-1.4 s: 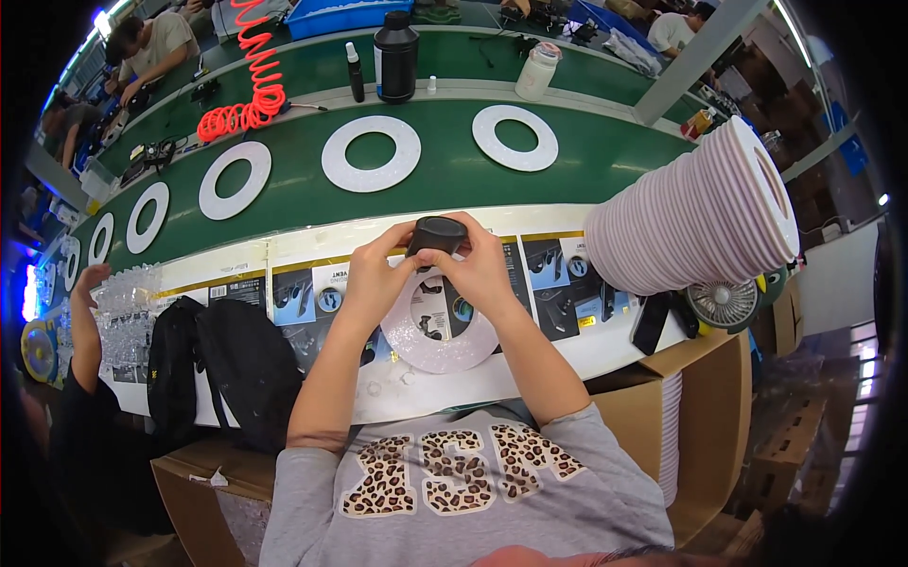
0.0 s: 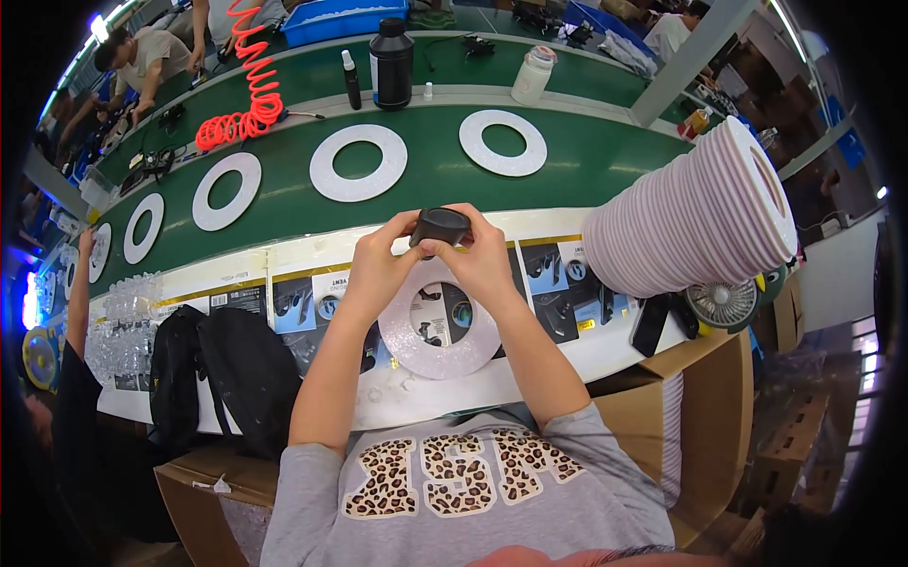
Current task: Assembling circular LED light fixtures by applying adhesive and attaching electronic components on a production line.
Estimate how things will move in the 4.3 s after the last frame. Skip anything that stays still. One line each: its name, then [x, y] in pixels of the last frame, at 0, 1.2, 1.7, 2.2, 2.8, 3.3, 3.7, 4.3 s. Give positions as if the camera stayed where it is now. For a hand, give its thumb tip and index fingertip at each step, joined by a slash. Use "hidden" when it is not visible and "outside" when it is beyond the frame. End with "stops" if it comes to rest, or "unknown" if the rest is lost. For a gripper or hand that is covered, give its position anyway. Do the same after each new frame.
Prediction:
black glue squeeze bottle: [440, 227] [423, 229] [421, 232] [435, 233] [477, 241] [478, 242] [490, 246] [492, 253]
left hand: [428, 248]/[422, 215] [411, 248]/[405, 215] [406, 249]/[401, 221] [424, 253]/[419, 216] [456, 256]/[459, 229] [456, 256]/[460, 229] [469, 266]/[471, 236] [472, 267]/[476, 242]
right hand: [424, 245]/[436, 219] [409, 248]/[420, 220] [408, 248]/[418, 223] [420, 252]/[434, 220] [461, 256]/[476, 230] [463, 257]/[478, 231] [472, 262]/[488, 235] [476, 264]/[490, 243]

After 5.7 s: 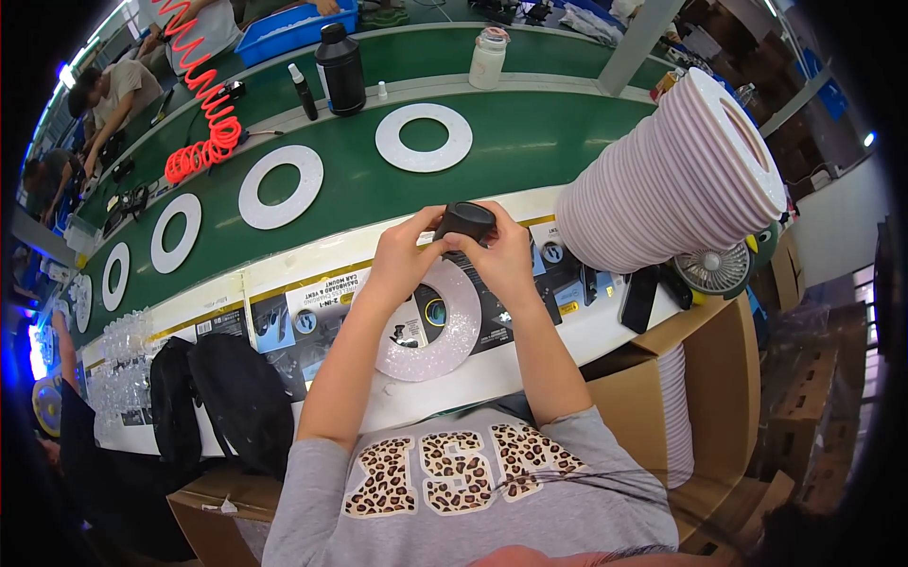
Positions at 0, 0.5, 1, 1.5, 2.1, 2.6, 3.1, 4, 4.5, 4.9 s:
black glue squeeze bottle: [464, 221] [447, 219] [448, 220] [474, 256] [478, 268] [487, 268] [502, 272] [494, 295] [482, 303] [485, 303]
left hand: [446, 242]/[446, 210] [432, 237]/[429, 208] [429, 235]/[428, 207] [456, 276]/[456, 241] [460, 283]/[456, 258] [470, 287]/[466, 256] [482, 286]/[482, 259] [472, 314]/[471, 282] [460, 317]/[461, 293] [463, 320]/[463, 292]
right hand: [447, 238]/[462, 212] [431, 233]/[444, 210] [434, 235]/[445, 211] [456, 274]/[472, 240] [461, 283]/[476, 256] [470, 286]/[486, 256] [488, 286]/[502, 262] [477, 311]/[495, 280] [465, 318]/[480, 292] [467, 321]/[484, 291]

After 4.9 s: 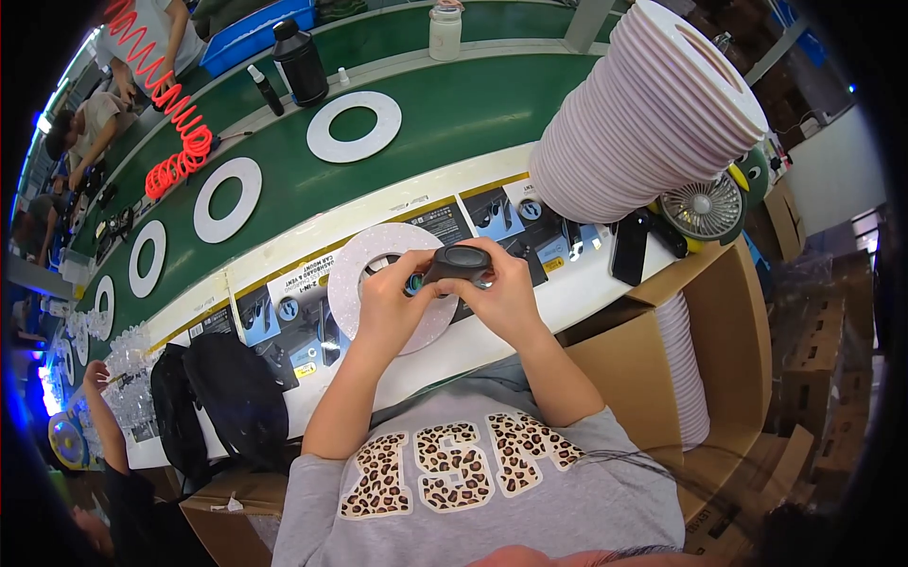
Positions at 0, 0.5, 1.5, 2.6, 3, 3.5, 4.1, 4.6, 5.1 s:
black glue squeeze bottle: [458, 265] [482, 265] [512, 253] [486, 217] [447, 224] [446, 224] [452, 234] [452, 236] [473, 232]
white flat ring panel: [393, 288] [393, 288] [396, 287] [457, 95] stops
left hand: [438, 286]/[435, 257] [462, 283]/[457, 258] [404, 360]/[401, 309] [455, 242]/[459, 178] [436, 252]/[434, 218] [426, 245]/[425, 216] [435, 257]/[431, 224] [433, 255]/[430, 227] [454, 253]/[451, 221]
right hand: [441, 285]/[455, 253] [468, 282]/[479, 253] [503, 255]/[516, 233] [475, 226]/[486, 199] [433, 241]/[444, 214] [432, 238]/[442, 214] [438, 252]/[448, 223] [437, 254]/[447, 227] [459, 250]/[470, 222]

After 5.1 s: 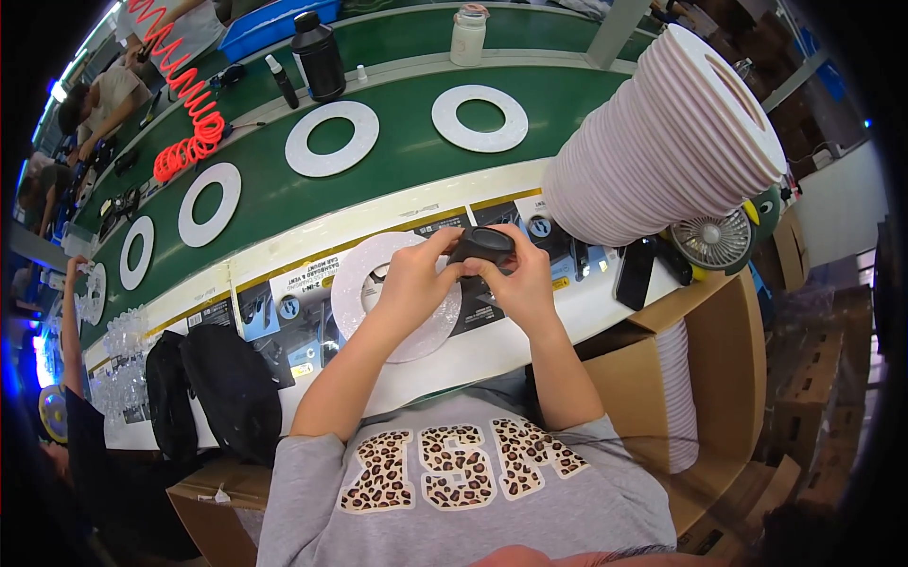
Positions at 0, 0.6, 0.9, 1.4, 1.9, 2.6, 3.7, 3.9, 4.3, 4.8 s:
black glue squeeze bottle: [482, 247] [483, 246] [481, 237] [477, 230] [469, 256] [449, 285] [438, 297] [445, 300] [456, 315] [458, 315]
left hand: [462, 266]/[461, 234] [461, 260]/[461, 234] [458, 258]/[458, 227] [458, 245]/[458, 220] [449, 275]/[446, 245] [431, 300]/[429, 278] [417, 312]/[415, 290] [424, 317]/[420, 293] [437, 331]/[432, 309] [433, 329]/[433, 309]
right hand: [467, 264]/[480, 237] [469, 258]/[482, 235] [467, 253]/[479, 227] [466, 243]/[476, 221] [451, 275]/[468, 242] [437, 302]/[448, 275] [426, 315]/[436, 286] [431, 319]/[441, 287] [444, 332]/[452, 304] [445, 331]/[455, 305]

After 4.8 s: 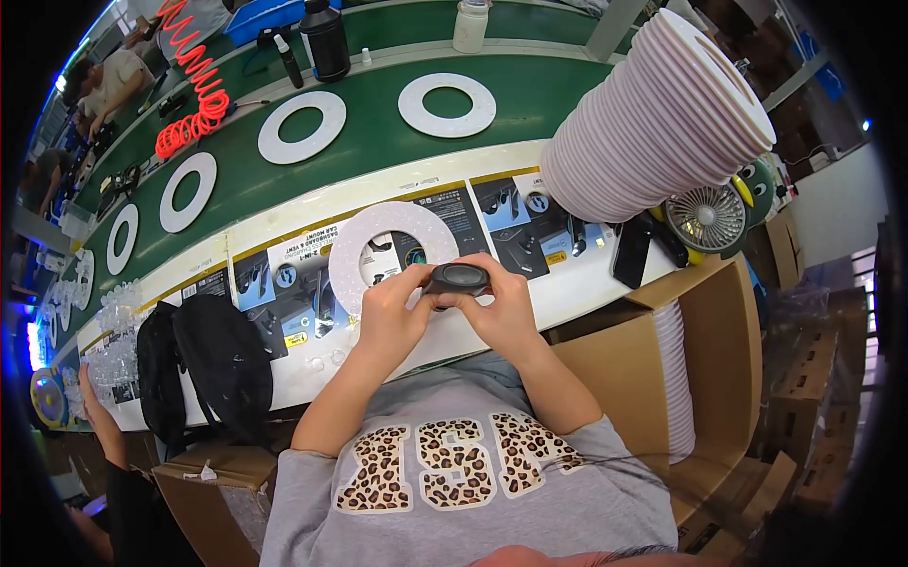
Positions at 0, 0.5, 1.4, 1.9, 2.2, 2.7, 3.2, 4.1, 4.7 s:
black glue squeeze bottle: [457, 279] [468, 272] [420, 278] [400, 281] [403, 280] [401, 285] [390, 300] [362, 278] [352, 278]
left hand: [431, 296]/[431, 274] [446, 286]/[448, 263] [409, 305]/[403, 262] [385, 297]/[379, 277] [385, 295]/[379, 277] [382, 304]/[373, 282] [374, 314]/[366, 303] [354, 300]/[340, 280] [346, 295]/[332, 281]
right hand: [443, 294]/[454, 268] [455, 285]/[466, 259] [408, 300]/[417, 258] [390, 299]/[396, 270] [392, 296]/[398, 267] [389, 303]/[395, 270] [382, 317]/[385, 286] [351, 303]/[356, 265] [343, 298]/[349, 268]

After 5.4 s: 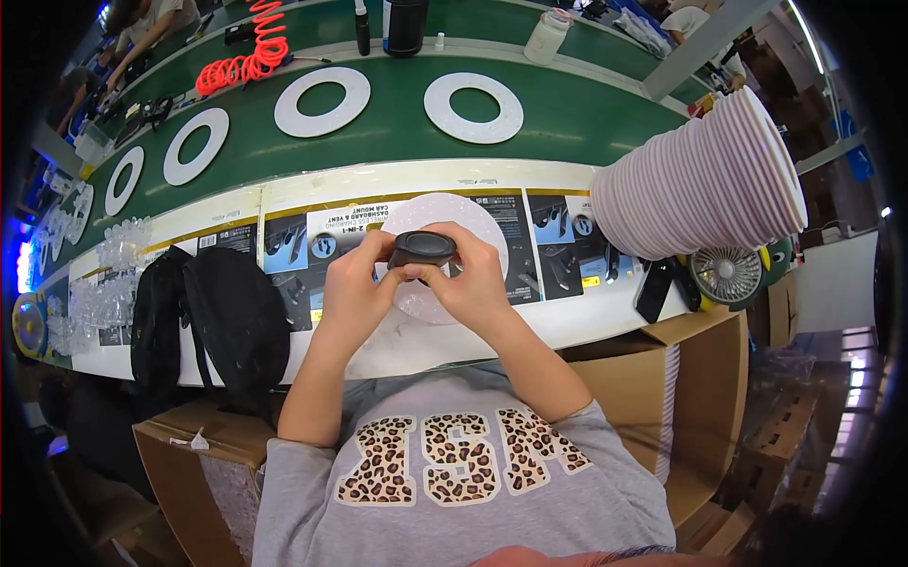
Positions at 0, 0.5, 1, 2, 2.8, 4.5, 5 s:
black glue squeeze bottle: [421, 249] [426, 244] [436, 239] [608, 248] [556, 222] [525, 253] [528, 253]
white flat ring panel: [443, 258] [443, 258] [443, 258] [542, 117] [584, 117] stops
left hand: [408, 268]/[396, 248] [407, 260]/[400, 242] [405, 266]/[394, 234] [537, 172]/[557, 137] [367, 191]/[364, 176] [371, 202]/[372, 193] [371, 201]/[372, 192]
right hand: [407, 267]/[421, 236] [408, 261]/[424, 233] [421, 252]/[439, 223] [634, 252]/[621, 235] [595, 206]/[574, 207] [564, 214]/[536, 243] [571, 215]/[538, 241]

